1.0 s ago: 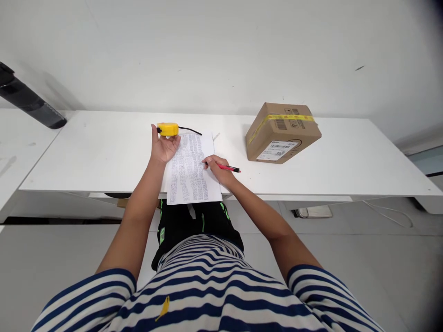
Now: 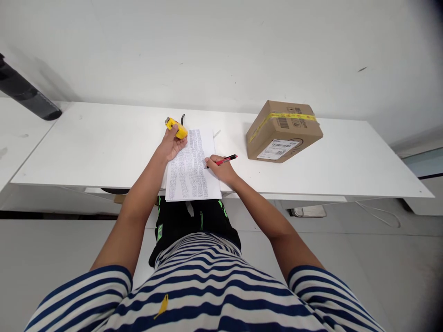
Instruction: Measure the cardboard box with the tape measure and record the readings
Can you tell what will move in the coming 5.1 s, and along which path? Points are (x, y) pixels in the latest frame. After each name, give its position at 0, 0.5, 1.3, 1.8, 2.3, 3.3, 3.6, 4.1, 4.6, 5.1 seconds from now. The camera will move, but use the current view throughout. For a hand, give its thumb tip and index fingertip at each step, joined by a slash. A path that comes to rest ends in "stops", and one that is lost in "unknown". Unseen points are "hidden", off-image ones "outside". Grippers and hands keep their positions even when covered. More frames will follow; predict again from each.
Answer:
yellow tape measure: (176, 128) (184, 130) (186, 132) (185, 132) (186, 131) (214, 133) (272, 154) (302, 165) (312, 178) (344, 183)
red and black pen: (222, 161) (222, 163) (223, 161) (224, 161) (224, 161) (191, 155) (181, 153) stops
cardboard box with yellow tape: (283, 131) (283, 131) (283, 131) (283, 131) (283, 131) (283, 131) (283, 131) (283, 131) (286, 126) (281, 153)
left hand: (176, 121)/(179, 124) (189, 131)/(184, 128) (191, 132)/(187, 128) (192, 134)/(187, 129) (192, 134)/(187, 129) (217, 147)/(205, 118) (283, 156)/(271, 136) (307, 159)/(300, 147) (278, 137)/(290, 110) (275, 167)/(277, 140)
right hand: (205, 159)/(209, 168) (205, 160)/(212, 169) (207, 160)/(212, 169) (207, 160)/(213, 169) (209, 160)/(216, 168) (206, 161)/(222, 137) (254, 160)/(272, 148) (315, 173)/(303, 161) (332, 185)/(316, 178) (382, 194)/(357, 180)

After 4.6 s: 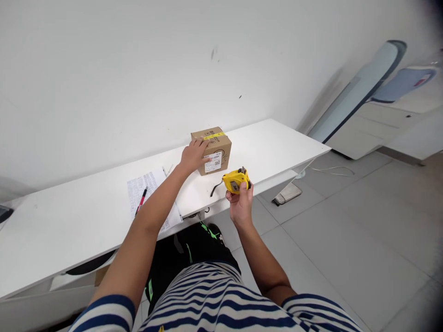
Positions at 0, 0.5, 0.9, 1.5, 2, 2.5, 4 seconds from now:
yellow tape measure: (236, 181) (249, 177) (225, 174) (228, 165) (235, 151) (240, 152) (220, 182)
cardboard box with yellow tape: (212, 150) (205, 173) (195, 179) stops
left hand: (211, 160)/(209, 140) (205, 184)/(200, 165) (224, 191)/(208, 192) (209, 165)/(202, 171) (193, 159)/(178, 169) (173, 166)/(165, 175) (205, 143)/(201, 149)
right hand: (243, 181)/(241, 179) (266, 175)/(254, 171) (230, 191)/(230, 175) (234, 161)/(233, 155) (238, 149)/(240, 144) (239, 148)/(240, 145) (205, 182)/(218, 169)

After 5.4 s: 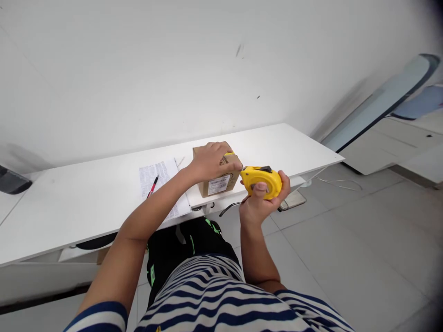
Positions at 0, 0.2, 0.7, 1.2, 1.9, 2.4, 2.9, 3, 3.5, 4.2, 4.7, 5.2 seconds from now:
yellow tape measure: (262, 182) (276, 180) (251, 179) (241, 176) (221, 148) (260, 144) (251, 149) (252, 148) (244, 143) stops
left hand: (244, 165)/(234, 157) (218, 181)/(212, 152) (210, 188)/(192, 170) (204, 167)/(195, 156) (209, 149)/(197, 162) (180, 160)/(173, 168) (191, 162)/(185, 172) (192, 162)/(186, 172) (204, 167)/(194, 172) (202, 162)/(198, 170) (203, 158)/(196, 173) (204, 157)/(198, 172)
right hand: (261, 182)/(280, 170) (280, 176)/(287, 174) (257, 173)/(255, 173) (247, 169)/(239, 168) (216, 162)/(221, 141) (257, 154)/(258, 140) (250, 155)/(249, 144) (250, 156)/(250, 144) (246, 151)/(241, 142) (247, 156)/(242, 149) (244, 152)/(240, 144) (242, 154)/(238, 146)

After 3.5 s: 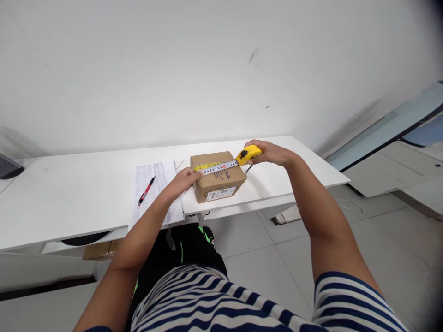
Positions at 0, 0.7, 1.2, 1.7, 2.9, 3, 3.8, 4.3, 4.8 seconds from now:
yellow tape measure: (248, 154) (246, 156) (244, 152) (245, 153) (277, 160) (284, 166) (257, 166) (247, 148) (142, 185)
left hand: (203, 174)/(192, 178) (202, 169)/(196, 177) (203, 165)/(194, 180) (204, 164)/(196, 179) (209, 195)/(206, 168) (209, 194)/(209, 172) (177, 189)/(172, 172) (167, 185)/(165, 176) (129, 179)/(147, 177)
right hand: (249, 163)/(245, 152) (249, 168)/(245, 160) (246, 163)/(243, 154) (244, 164)/(241, 155) (267, 169)/(271, 161) (273, 174)/(277, 168) (247, 174)/(246, 157) (237, 158)/(248, 132) (153, 202)/(143, 172)

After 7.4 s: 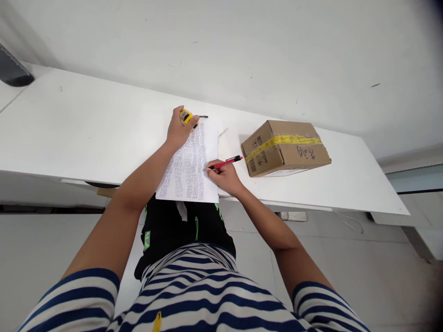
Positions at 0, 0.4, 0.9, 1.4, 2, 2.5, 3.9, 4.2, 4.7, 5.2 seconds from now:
yellow tape measure: (188, 118) (188, 119) (188, 119) (188, 119) (189, 119) (187, 119) (283, 172) (341, 206) (326, 196) (315, 189)
red and black pen: (224, 163) (224, 162) (224, 161) (225, 161) (225, 161) (226, 160) (215, 141) stops
left hand: (194, 118)/(184, 109) (196, 116)/(185, 108) (197, 118)/(186, 108) (196, 118)/(185, 107) (195, 118)/(186, 107) (196, 118)/(186, 108) (278, 171)/(282, 133) (337, 189)/(328, 163) (318, 190)/(313, 173) (304, 195)/(286, 178)
right hand: (206, 171)/(210, 175) (207, 169)/(210, 175) (208, 170)/(211, 174) (208, 170)/(211, 174) (209, 171)/(211, 173) (210, 170)/(211, 171) (290, 196)/(282, 149) (339, 223)/(362, 191) (331, 199)/(341, 193) (316, 191)/(327, 182)

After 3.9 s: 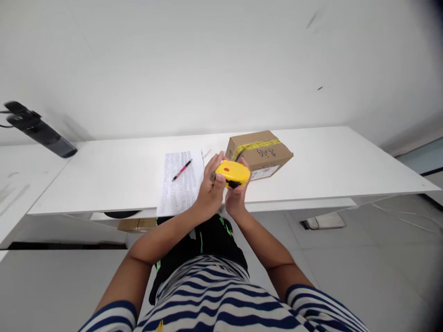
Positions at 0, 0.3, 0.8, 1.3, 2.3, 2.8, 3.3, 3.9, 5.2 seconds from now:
yellow tape measure: (233, 173) (284, 190) (294, 187) (277, 182) (240, 156) (229, 149) (223, 131) (244, 158) (304, 141)
cardboard box with yellow tape: (260, 154) (260, 154) (260, 154) (260, 154) (260, 154) (260, 154) (239, 152) (240, 172) (240, 172)
left hand: (218, 173)/(222, 148) (266, 177)/(267, 161) (278, 183)/(274, 170) (268, 189)/(254, 179) (240, 165)/(234, 157) (224, 156)/(219, 150) (218, 135)/(215, 135) (243, 143)/(243, 137) (215, 129)/(205, 137)
right hand: (239, 189)/(239, 157) (274, 202)/(303, 175) (290, 188)/(311, 182) (271, 183)/(289, 174) (236, 167)/(243, 155) (256, 149)/(282, 137) (254, 158)/(262, 145) (258, 154)/(266, 119) (289, 151)/(302, 133)

